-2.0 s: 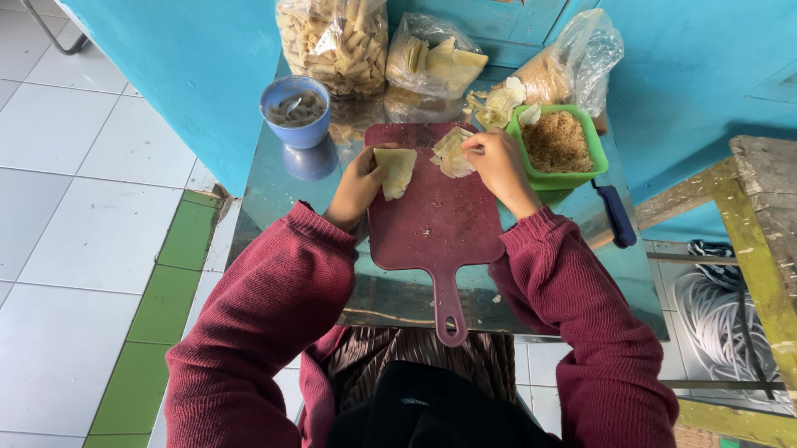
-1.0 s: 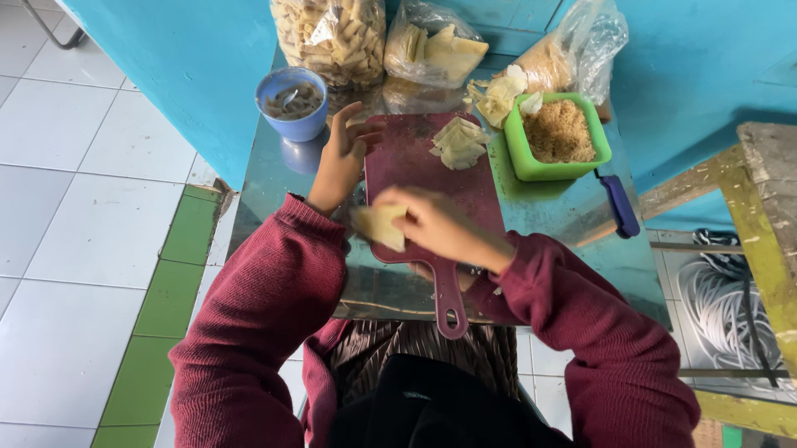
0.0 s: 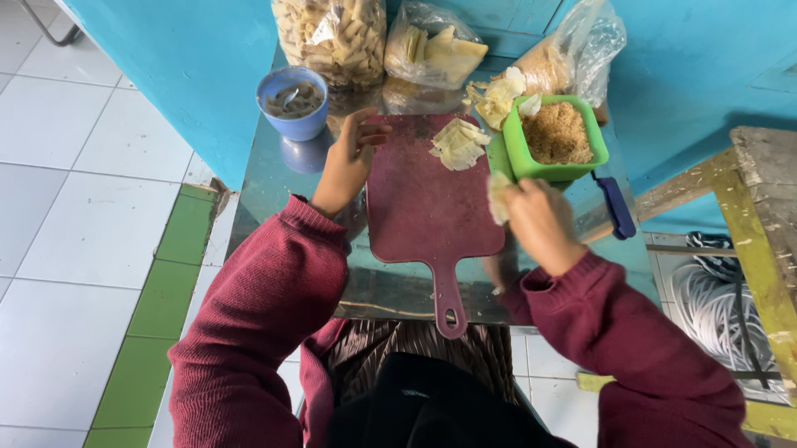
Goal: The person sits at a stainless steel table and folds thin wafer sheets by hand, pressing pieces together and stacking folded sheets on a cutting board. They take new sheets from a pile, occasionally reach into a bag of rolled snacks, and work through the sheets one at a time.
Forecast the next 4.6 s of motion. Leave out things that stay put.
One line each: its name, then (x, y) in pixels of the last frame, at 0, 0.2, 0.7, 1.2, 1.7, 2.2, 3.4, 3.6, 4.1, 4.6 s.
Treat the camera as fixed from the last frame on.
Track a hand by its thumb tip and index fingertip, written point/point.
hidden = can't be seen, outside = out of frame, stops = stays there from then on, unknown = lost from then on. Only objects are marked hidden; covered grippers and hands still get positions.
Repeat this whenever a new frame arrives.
stack of thin triangular wafer sheets: (499, 197) (477, 184) (520, 193) (451, 195) (432, 189) (426, 188) (425, 181) (425, 179) (424, 169) (422, 157)
clear plastic bag of brown filling: (560, 63) (560, 63) (560, 63) (560, 63) (560, 63) (556, 69) (605, 58) (581, 62) stops
left hand: (368, 147)/(373, 113) (368, 149)/(377, 117) (371, 151)/(385, 120) (417, 180)/(432, 162) (424, 187)/(428, 179) (414, 186)/(419, 176) (413, 179)/(417, 172) (411, 176)/(418, 172) (407, 171)/(419, 163) (413, 179)/(424, 159)
right hand: (509, 202)/(499, 192) (493, 197)/(485, 181) (529, 194)/(522, 187) (466, 187)/(463, 157) (450, 167)/(447, 153) (587, 71)/(602, 44) outside outside (445, 149)/(452, 145) (423, 180)/(426, 170)

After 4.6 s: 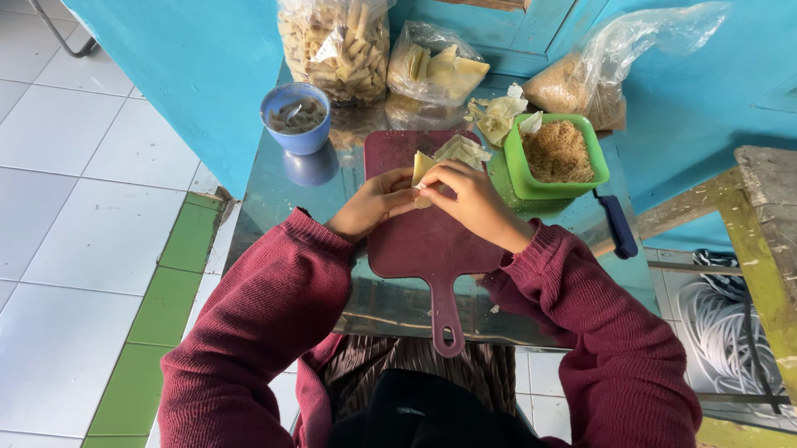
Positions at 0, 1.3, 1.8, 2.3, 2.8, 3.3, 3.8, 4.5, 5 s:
stack of thin triangular wafer sheets: (423, 171) (408, 162) (428, 171) hidden hidden hidden (442, 151) (426, 173) (415, 192)
thin pale wafer sheet: hidden (494, 127) (461, 156) (454, 164) (456, 167) (456, 168) (455, 178) hidden hidden
left hand: (414, 192)/(425, 173) (412, 143)/(433, 152) (451, 155)/(456, 151) (450, 173)/(440, 153) (450, 180)/(448, 166) (451, 180)/(446, 169) (441, 156)/(444, 143) (429, 140)/(436, 139) (448, 170)/(445, 167)
right hand: (424, 194)/(427, 184) (511, 116)/(505, 115) (476, 144)/(479, 129) (471, 167)/(471, 160) (474, 171)/(468, 162) (471, 178)/(466, 166) (463, 155)/(464, 147) (466, 158)/(472, 151) (473, 155)/(475, 151)

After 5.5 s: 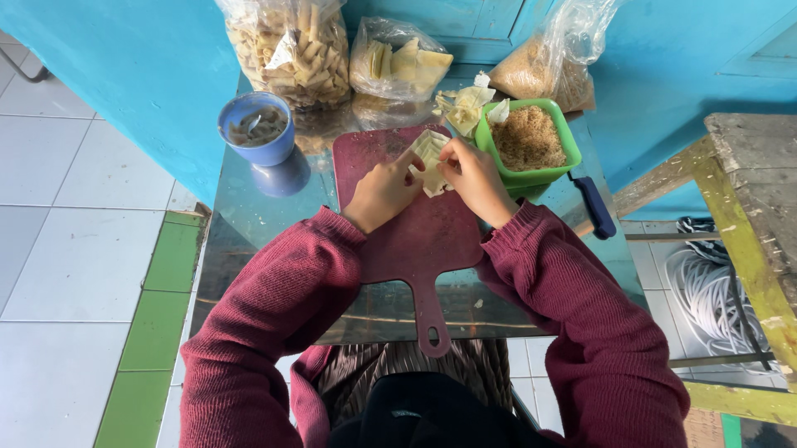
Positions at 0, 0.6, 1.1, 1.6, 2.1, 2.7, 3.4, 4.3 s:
stack of thin triangular wafer sheets: hidden hidden hidden (400, 144) (420, 144) (430, 141) (396, 190) hidden
thin pale wafer sheet: hidden hidden hidden hidden hidden hidden (433, 150) (434, 176)
left hand: (420, 182)/(419, 166) (417, 182)/(423, 170) (418, 185)/(420, 171) (400, 145)/(400, 129) (410, 136)/(420, 127) (422, 149)/(432, 129) (413, 146)/(434, 160) (425, 185)/(421, 165)
right hand: (439, 166)/(446, 157) (440, 167)/(443, 159) (441, 169)/(441, 165) (435, 175)/(438, 164) (438, 163)/(435, 155) (438, 158)/(440, 155) (452, 151)/(451, 145) (448, 181)/(447, 172)

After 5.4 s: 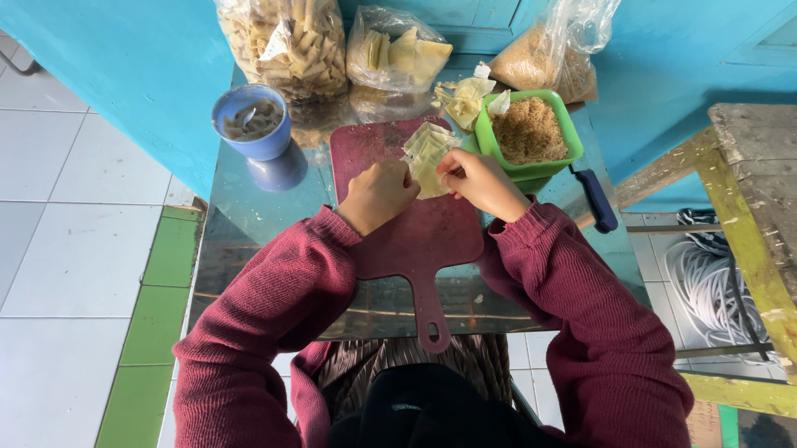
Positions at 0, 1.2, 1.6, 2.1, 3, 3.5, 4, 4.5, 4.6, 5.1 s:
stack of thin triangular wafer sheets: hidden hidden hidden hidden (439, 147) (433, 139) (384, 154) (398, 194) (400, 195) (406, 191)
thin pale wafer sheet: hidden hidden hidden hidden hidden hidden (470, 125) (457, 148) (453, 151) (439, 152)
left hand: (414, 183)/(404, 184) (415, 186)/(398, 175) (411, 183)/(395, 176) (412, 178)/(399, 174) (419, 144)/(423, 135) (423, 144)/(428, 132) (384, 128)/(389, 121) (435, 158)/(443, 157) (438, 159)/(441, 150) (435, 155)/(427, 149)
right hand: (444, 180)/(442, 174) (441, 176)/(450, 168) (443, 171)/(449, 166) (445, 166)/(452, 161) (446, 144)/(452, 125) (443, 147)/(448, 135) (484, 116)/(479, 115) (461, 133)/(460, 132) (458, 137)/(454, 134) (453, 145)/(446, 139)

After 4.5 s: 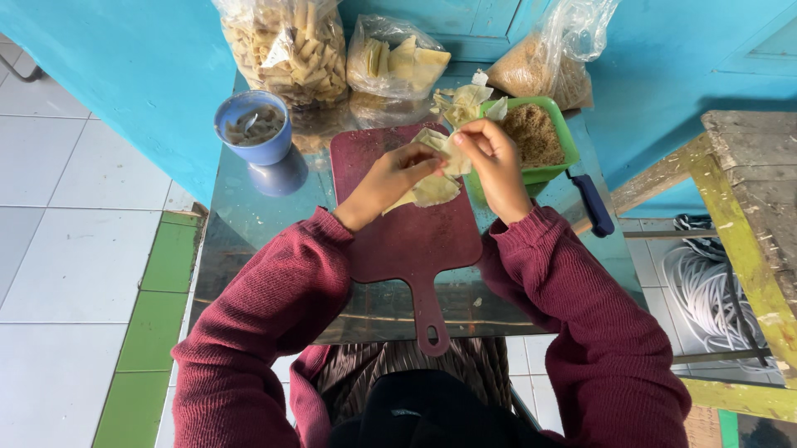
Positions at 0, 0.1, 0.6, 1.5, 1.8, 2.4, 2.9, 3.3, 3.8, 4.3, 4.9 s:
stack of thin triangular wafer sheets: (397, 199) (399, 200) (405, 196) (396, 192) (383, 178) (385, 198) (386, 213) (390, 224) (388, 224) (385, 194) (386, 194)
thin pale wafer sheet: (456, 153) (451, 157) (437, 157) (431, 152) (454, 131) (433, 162) (437, 179) (435, 189) (436, 193) (431, 198) (431, 198)
thin pale wafer sheet: hidden hidden hidden hidden (406, 132) (413, 171) hidden hidden hidden (425, 163) (428, 163)
left hand: (434, 163)/(442, 162) (437, 165)/(439, 156) (433, 160)/(426, 155) (412, 145)/(415, 148) (387, 133)/(396, 138) (420, 149)/(429, 160) (423, 183)/(423, 196) (421, 198)/(415, 209) (425, 190)/(413, 208) (423, 158)/(430, 144) (421, 156)/(425, 153)
right hand: (459, 139)/(459, 138) (456, 143)/(453, 140) (452, 150)/(444, 145) (453, 147)/(457, 139) (477, 133)/(483, 124) (447, 153)/(446, 141) (451, 172)/(453, 167) (447, 193)/(453, 179) (446, 195)/(451, 182) (443, 167)/(434, 171) (447, 165)/(439, 158)

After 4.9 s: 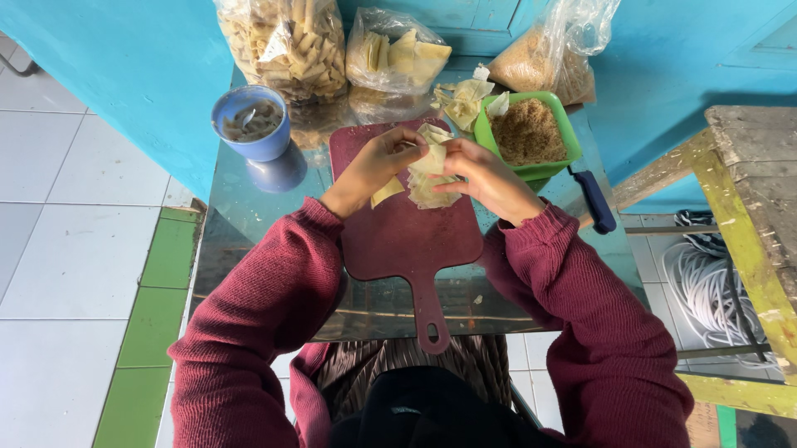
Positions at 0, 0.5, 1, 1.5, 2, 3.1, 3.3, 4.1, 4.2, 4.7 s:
stack of thin triangular wafer sheets: (386, 190) (387, 200) (401, 185) (418, 168) (435, 150) (439, 148) (435, 149) (437, 155) (432, 152) (402, 182)
thin pale wafer sheet: (428, 159) (437, 166) (435, 191) (436, 199) stops
thin pale wafer sheet: hidden hidden hidden hidden hidden hidden hidden hidden (456, 147) (480, 140)
left hand: (421, 151)/(425, 148) (424, 167)/(419, 159) (424, 196)/(416, 183) (427, 196)/(413, 182) (425, 155)/(424, 136) (434, 161)/(432, 136) (434, 161)/(431, 132) (432, 158)/(424, 121) (418, 151)/(413, 119) (412, 150)/(432, 152)
right hand: (448, 161)/(439, 154) (456, 165)/(455, 163) (448, 194)/(452, 185) (448, 194)/(453, 183) (444, 161)/(442, 154) (450, 154)/(449, 147) (445, 161)/(449, 151) (461, 147)/(454, 148) (474, 137)/(466, 139) (497, 121)/(486, 123)

